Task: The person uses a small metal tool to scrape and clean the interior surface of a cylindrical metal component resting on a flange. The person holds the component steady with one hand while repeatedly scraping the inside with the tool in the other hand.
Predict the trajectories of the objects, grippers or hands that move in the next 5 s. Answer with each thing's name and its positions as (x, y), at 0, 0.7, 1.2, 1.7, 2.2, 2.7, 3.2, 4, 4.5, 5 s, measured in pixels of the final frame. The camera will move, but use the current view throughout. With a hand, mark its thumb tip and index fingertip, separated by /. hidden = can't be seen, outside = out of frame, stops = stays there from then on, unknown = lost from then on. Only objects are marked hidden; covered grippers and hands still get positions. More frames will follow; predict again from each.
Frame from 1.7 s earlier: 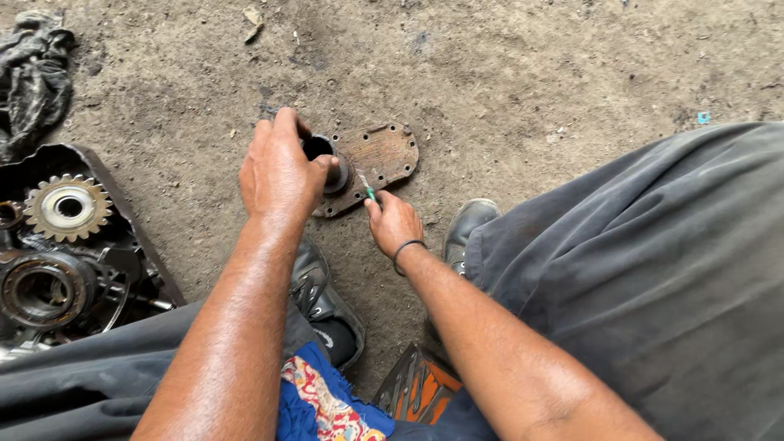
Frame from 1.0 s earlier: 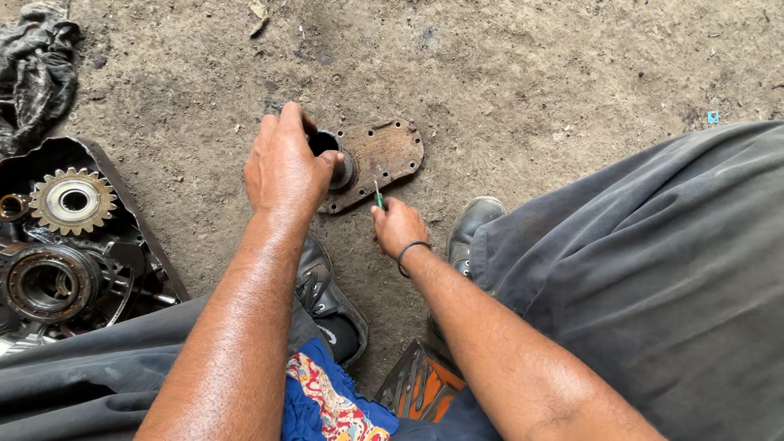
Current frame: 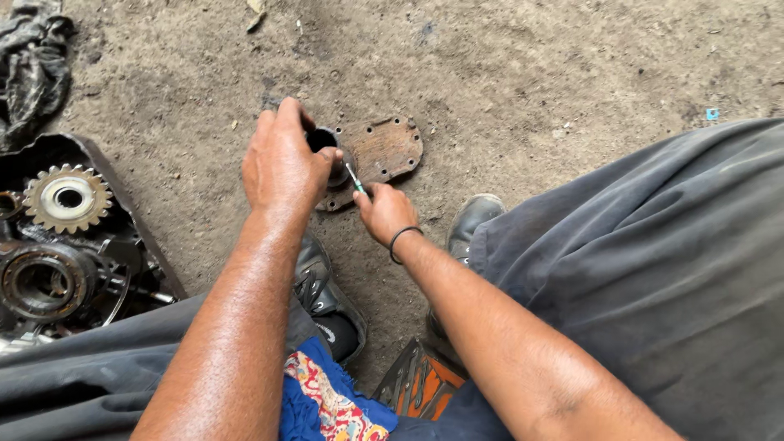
small green-handled metal scraper: (358, 185) (361, 182) (357, 180) (352, 195) (314, 209) (343, 208) (350, 200) (350, 202) (357, 205) (358, 195)
left hand: (340, 155)/(306, 128) (340, 157)/(304, 128) (339, 156)/(305, 128) (339, 159)/(304, 131) (338, 158)/(304, 129) (339, 158)/(304, 131) (344, 155)/(306, 128) (308, 130)/(312, 116) (298, 126)/(290, 117) (312, 138)/(304, 128)
right hand: (358, 195)/(366, 191) (364, 188)/(370, 188) (357, 188)/(351, 194) (349, 207)/(348, 215) (299, 217)/(297, 234) (347, 217)/(360, 222) (353, 212)/(368, 217) (346, 213)/(365, 222) (355, 211)/(373, 222) (356, 208)/(372, 209)

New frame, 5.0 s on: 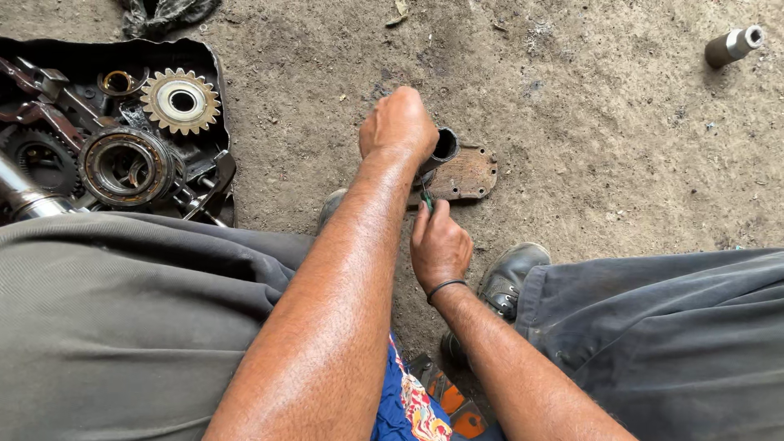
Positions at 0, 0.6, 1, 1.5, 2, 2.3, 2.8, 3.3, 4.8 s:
small green-handled metal scraper: (426, 197) (421, 208) (423, 207) (425, 203) (436, 200) (445, 194) (452, 195) (451, 203) (412, 206)
right hand: (422, 207)/(431, 215) (413, 211)/(427, 222) (420, 215)/(430, 227) (423, 211)/(432, 221) (436, 209)/(447, 217) (445, 203)/(453, 204) (455, 205)/(463, 201) (452, 206)/(460, 203) (411, 200)/(409, 210)

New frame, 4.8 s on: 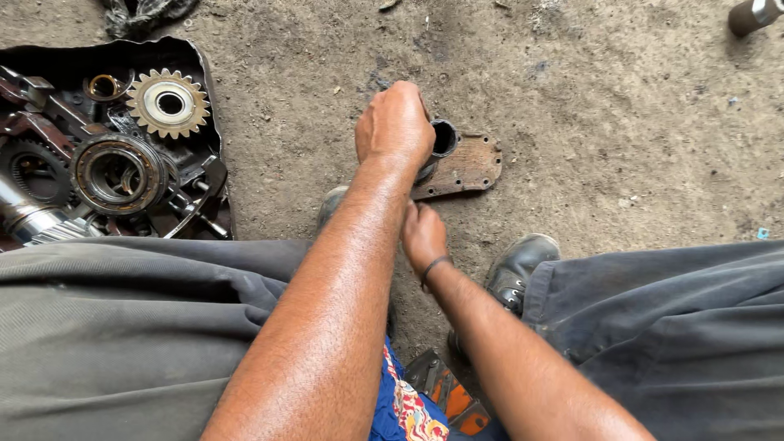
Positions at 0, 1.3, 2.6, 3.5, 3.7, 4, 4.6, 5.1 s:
small green-handled metal scraper: (410, 202) hidden (416, 216) (447, 184) (440, 186) (472, 183) (463, 191) (453, 189)
left hand: (416, 123)/(418, 116) (416, 130)/(423, 122) (408, 130)/(413, 121) (410, 131)/(416, 125) (412, 137)/(415, 126) (427, 137)/(412, 126) (445, 151)/(406, 119) (444, 156)/(404, 114)
right hand: (408, 196)/(408, 206) (404, 191)/(394, 211) (423, 221)/(416, 239) (444, 185)/(449, 193) (446, 188)/(450, 194) (476, 188)/(481, 198) (472, 192)/(487, 199) (461, 190)/(473, 196)

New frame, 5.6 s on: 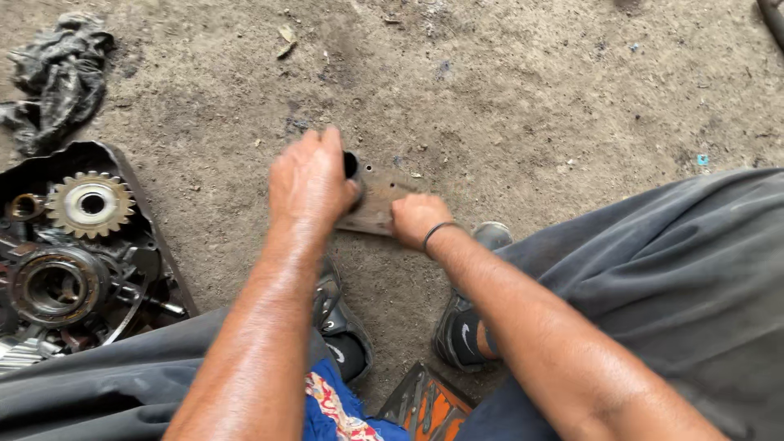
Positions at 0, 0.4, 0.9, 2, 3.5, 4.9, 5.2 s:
rusty metal flange plate with cylindrical tube: (365, 198) (356, 193) (361, 190) (371, 180) (363, 179) stops
small green-handled metal scraper: (377, 218) (356, 235) (359, 212) (317, 205) (346, 181) (334, 194) (340, 181)
left hand: (349, 183)/(329, 149) (342, 182)/(349, 142) (346, 172)/(340, 130) (337, 165)/(334, 125) stops
right hand: (391, 225)/(402, 223) (355, 234)/(372, 249) (361, 212)/(361, 219) (314, 205)/(322, 202) (349, 182)/(340, 190) (337, 202)/(331, 212) (342, 184)/(341, 195)

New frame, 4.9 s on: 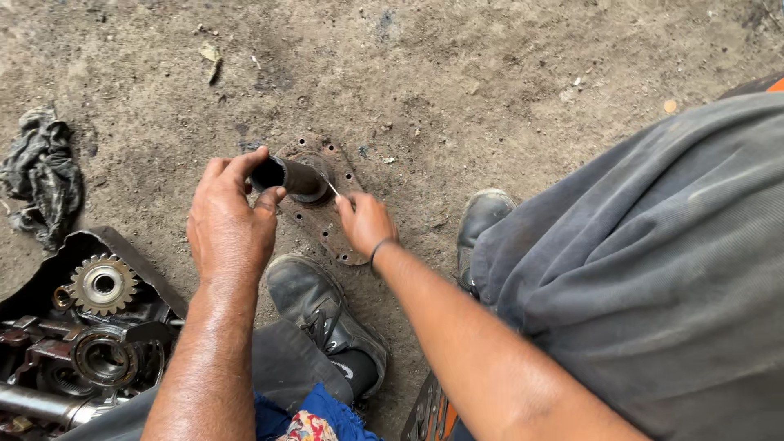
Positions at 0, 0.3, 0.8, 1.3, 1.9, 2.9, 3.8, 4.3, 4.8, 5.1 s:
small green-handled metal scraper: (336, 192) (332, 180) (332, 175) (335, 218) (342, 205) (350, 196) (370, 168) (358, 175) (361, 195) (361, 171)
right hand: (339, 200)/(340, 209) (332, 184)/(340, 192) (334, 178)/(340, 183) (338, 215)/(344, 221) (344, 208)/(349, 214) (353, 205)/(354, 216) (371, 169)/(374, 182) (360, 179)/(364, 193) (364, 203)/(367, 215) (362, 179)/(367, 195)

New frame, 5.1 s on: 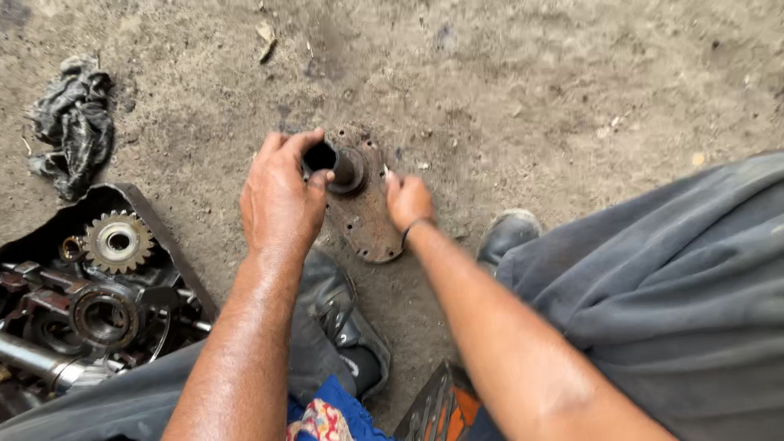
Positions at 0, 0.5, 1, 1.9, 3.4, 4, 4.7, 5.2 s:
small green-handled metal scraper: (387, 172) (385, 189) (385, 180) (397, 166) (387, 192) (390, 193) (394, 176) (401, 161)
right hand: (387, 179)/(387, 196) (389, 191)/(389, 203) (393, 187)/(390, 203) (397, 172)/(396, 185) (392, 188)/(391, 204) (394, 195)/(393, 210) (399, 181)/(407, 185) (404, 169)/(408, 170)

